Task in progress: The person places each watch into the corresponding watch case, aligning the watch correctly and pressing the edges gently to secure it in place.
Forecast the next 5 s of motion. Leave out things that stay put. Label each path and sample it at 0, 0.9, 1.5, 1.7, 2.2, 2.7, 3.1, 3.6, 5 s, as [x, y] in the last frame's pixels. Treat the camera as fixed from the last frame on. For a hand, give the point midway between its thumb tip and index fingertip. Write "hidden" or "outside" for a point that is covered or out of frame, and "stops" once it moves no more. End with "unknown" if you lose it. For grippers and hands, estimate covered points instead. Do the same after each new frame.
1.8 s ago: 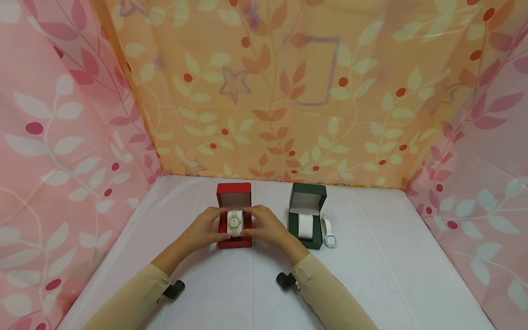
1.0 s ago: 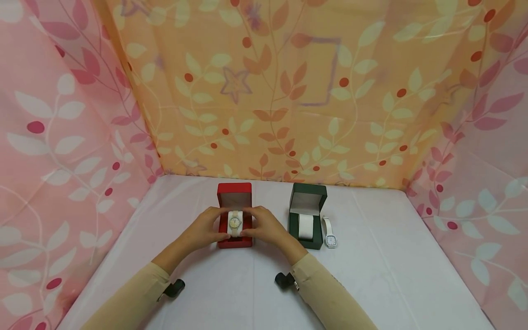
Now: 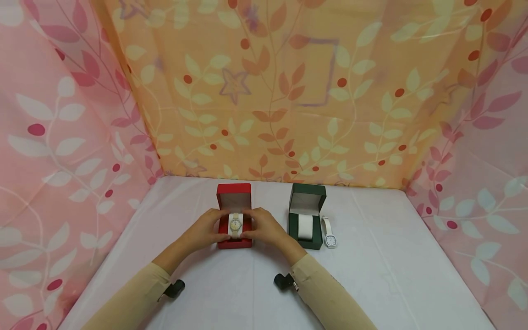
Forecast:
left hand: [230, 226] [228, 225] [228, 225] [228, 225] [228, 225] [228, 225] [229, 226] [228, 226] [213, 218]
right hand: [239, 225] [239, 224] [239, 223] [239, 223] [239, 224] [239, 225] [238, 225] [238, 225] [251, 217]

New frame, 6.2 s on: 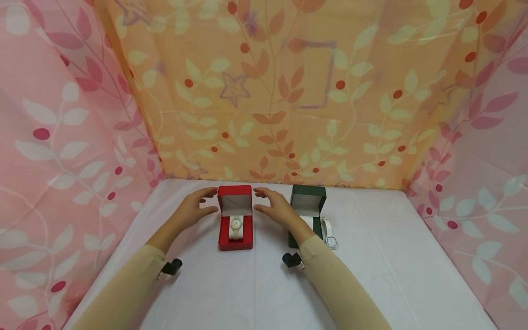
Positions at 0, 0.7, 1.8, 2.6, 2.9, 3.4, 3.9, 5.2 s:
left hand: [216, 200] [219, 197] [219, 200] [219, 203] [219, 205] [219, 207] [218, 210] [220, 217]
right hand: [252, 198] [249, 197] [248, 199] [249, 203] [249, 204] [249, 206] [249, 209] [249, 212]

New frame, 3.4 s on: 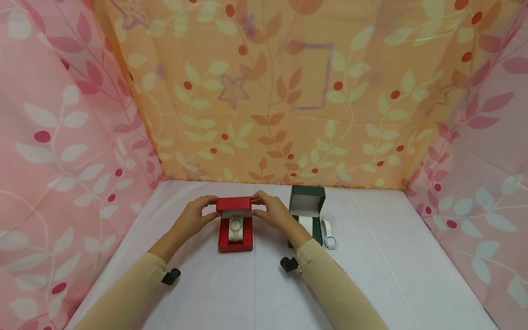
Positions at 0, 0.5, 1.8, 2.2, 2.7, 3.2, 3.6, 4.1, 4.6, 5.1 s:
left hand: [218, 208] [217, 211] [220, 218] stops
right hand: [249, 207] [248, 210] [249, 212] stops

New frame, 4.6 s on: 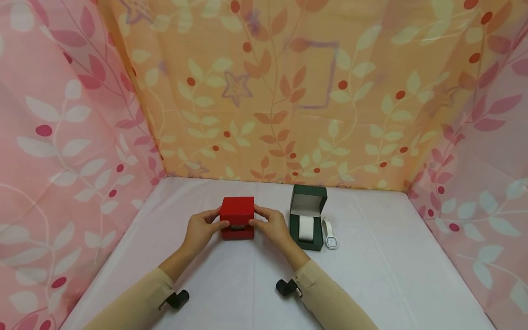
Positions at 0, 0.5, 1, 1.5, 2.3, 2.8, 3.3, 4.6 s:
left hand: [224, 216] [224, 215] [223, 215] [222, 216] [223, 220] [223, 218] [223, 214] [258, 226]
right hand: [249, 214] [249, 214] [249, 214] [249, 215] [248, 218] [248, 220] [249, 221] [271, 224]

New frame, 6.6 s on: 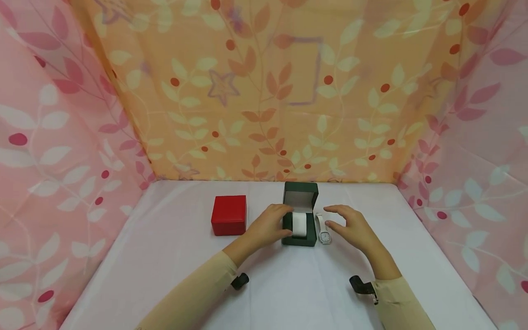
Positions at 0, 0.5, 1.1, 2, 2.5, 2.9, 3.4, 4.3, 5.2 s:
silver watch with white strap: [324, 236] [324, 236] [324, 236] [324, 236] [323, 235] [323, 236] [324, 233] [323, 226] [311, 224]
white watch cushion: [299, 224] [299, 224] [299, 224] [299, 225] [299, 224] [299, 225] [300, 225] [296, 222] [279, 224]
left hand: [293, 223] [294, 221] [296, 225] [296, 225] [296, 225] [296, 225] [297, 224] [294, 222] [277, 226]
right hand: [325, 217] [329, 221] [328, 228] [325, 235] [324, 236] [324, 236] [324, 232] [324, 226] [312, 223]

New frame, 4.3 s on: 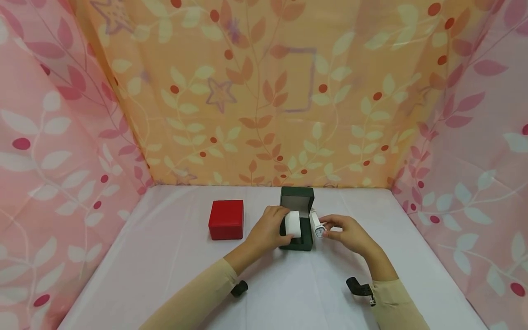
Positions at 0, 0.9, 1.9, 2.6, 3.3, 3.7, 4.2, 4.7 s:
silver watch with white strap: [318, 229] [307, 226] [289, 235] [287, 236] [284, 238] [281, 237] [279, 234] [277, 229]
white watch cushion: [292, 224] [275, 226] [270, 234] [272, 237] [272, 238] [272, 238] [270, 236] [268, 232]
left hand: [290, 225] [274, 229] [267, 237] [270, 241] [271, 242] [272, 241] [270, 237] [267, 233]
right hand: [320, 229] [308, 226] [289, 233] [286, 236] [285, 237] [284, 237] [285, 241] [280, 244]

